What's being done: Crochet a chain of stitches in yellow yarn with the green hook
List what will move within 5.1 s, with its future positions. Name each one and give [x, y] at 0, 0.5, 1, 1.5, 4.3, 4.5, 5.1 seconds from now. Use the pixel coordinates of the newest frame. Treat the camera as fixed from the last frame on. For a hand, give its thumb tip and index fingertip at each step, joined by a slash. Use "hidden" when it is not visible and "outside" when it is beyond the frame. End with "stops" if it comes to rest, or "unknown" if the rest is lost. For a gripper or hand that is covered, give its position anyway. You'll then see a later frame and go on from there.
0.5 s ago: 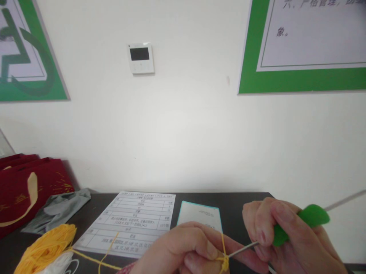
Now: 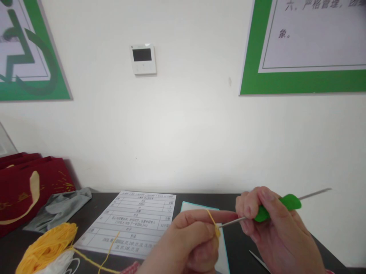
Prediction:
green crochet hook: [276, 208] [252, 199] [309, 241] [261, 256] hidden hidden [290, 220]
yellow yarn crochet piece: [217, 231] [224, 224] [224, 226] [221, 219] [219, 246] [222, 254] [225, 265]
left hand: [222, 230]/[235, 217] [228, 218]/[231, 195] [225, 222]/[229, 190] [228, 213]/[217, 190] [212, 240]/[241, 242] [219, 248]/[249, 253] [221, 252]/[221, 261]
right hand: [259, 188]/[249, 219] [236, 182]/[235, 212] [282, 219]/[256, 242] [254, 253]/[240, 246] unknown

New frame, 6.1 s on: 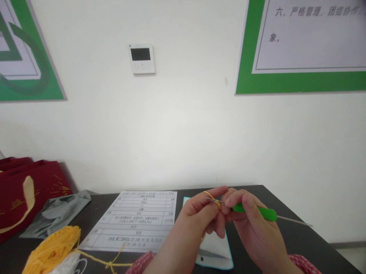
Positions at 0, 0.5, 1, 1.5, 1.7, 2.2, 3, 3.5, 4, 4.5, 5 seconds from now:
green crochet hook: [255, 211] [248, 239] [242, 235] [240, 236] [239, 237] [240, 236] [240, 239] [239, 239] [239, 240] [239, 240] [240, 244]
yellow yarn crochet piece: [219, 205] [219, 227] [215, 233] [215, 238] [215, 239] [214, 239] [214, 235] stops
left hand: [222, 202]/[230, 192] [225, 225]/[231, 221] [216, 234]/[217, 224] [220, 242]/[200, 212] [218, 238]/[198, 212] [217, 237]/[201, 213] [211, 240]/[210, 236] [208, 237]/[202, 208] [204, 239]/[203, 209] [207, 237]/[202, 207] [203, 239]/[205, 218]
right hand: [245, 196]/[230, 211] [226, 231]/[225, 230] [220, 233]/[225, 239] [218, 235]/[223, 239] [218, 236]/[222, 239] [218, 236]/[222, 238] [217, 233]/[221, 237] [216, 234]/[221, 239] [214, 235]/[220, 240] [215, 234]/[220, 240] [214, 237]/[220, 241]

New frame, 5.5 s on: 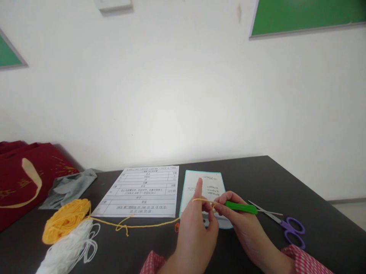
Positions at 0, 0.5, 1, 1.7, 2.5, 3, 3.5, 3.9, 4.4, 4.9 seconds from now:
green crochet hook: [241, 207] [241, 208] [245, 208] [244, 209] [245, 209] [245, 209] [246, 212] [248, 221] [249, 225] [250, 220]
yellow yarn crochet piece: [213, 205] [214, 206] [216, 206] [216, 204] [216, 205] [216, 204] [216, 207] [216, 208] [217, 209] [220, 209]
left hand: [206, 211]/[210, 200] [206, 210]/[207, 202] [210, 212]/[202, 188] [211, 206]/[201, 182] [220, 208]/[204, 184] [216, 201]/[202, 184] [219, 204]/[202, 183] [216, 203]/[202, 183] [215, 200]/[201, 183] [221, 208]/[203, 186]
right hand: [215, 203]/[221, 209] [216, 205]/[223, 209] [218, 201]/[224, 208] [217, 202]/[224, 208] [219, 202]/[226, 207] [220, 204]/[226, 208] [217, 204]/[225, 209] [218, 209]/[225, 215] stops

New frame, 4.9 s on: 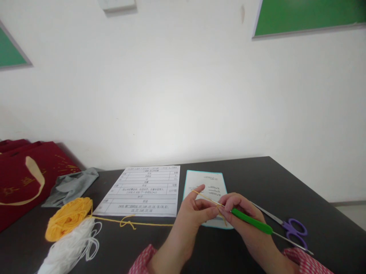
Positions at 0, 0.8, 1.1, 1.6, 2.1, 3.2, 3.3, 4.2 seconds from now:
green crochet hook: [252, 221] [249, 211] [248, 209] [243, 209] [246, 208] [243, 208] stops
yellow yarn crochet piece: [221, 209] [217, 208] [218, 208] [214, 211] [217, 206] stops
left hand: [223, 208]/[204, 186] [220, 203]/[204, 179] [219, 206]/[205, 181] [215, 212]/[207, 181] [213, 210]/[209, 184] [199, 207]/[204, 198] [195, 202]/[199, 199] [189, 197]/[189, 176]

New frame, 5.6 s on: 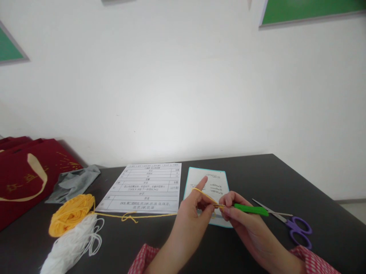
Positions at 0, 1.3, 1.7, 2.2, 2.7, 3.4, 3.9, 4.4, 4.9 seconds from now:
green crochet hook: [251, 209] [348, 170] [334, 165] [322, 169] [315, 189] [292, 239] [304, 258] hidden hidden
yellow yarn crochet piece: [221, 207] [257, 200] [255, 190] hidden [232, 183] [225, 185] [225, 190] [222, 186] [220, 195]
left hand: [213, 205]/[206, 177] [175, 181]/[176, 162] [251, 206]/[241, 147] unknown
right hand: [224, 208]/[230, 210] [264, 201]/[285, 197] [257, 188]/[276, 187] [257, 186]/[270, 184] [235, 186]/[247, 184] unknown

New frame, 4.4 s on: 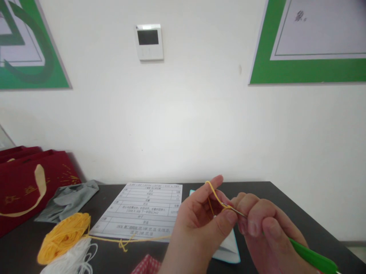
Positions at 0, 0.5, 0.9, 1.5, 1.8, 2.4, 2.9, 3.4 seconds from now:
green crochet hook: [306, 254] [306, 242] [303, 266] [293, 255] [288, 250] [278, 253] [267, 247] [268, 248]
yellow yarn crochet piece: [229, 209] [227, 218] [224, 225] [223, 214] [223, 215] [225, 212] [227, 209] [234, 209]
left hand: [239, 208]/[224, 179] [236, 221]/[222, 180] [235, 238]/[224, 185] [228, 218]/[216, 180] [231, 213]/[216, 181] [228, 204]/[215, 177] [232, 206]/[218, 174] [228, 210]/[214, 174]
right hand: [271, 217]/[254, 239] [304, 239]/[249, 244] outside/[222, 231] unknown

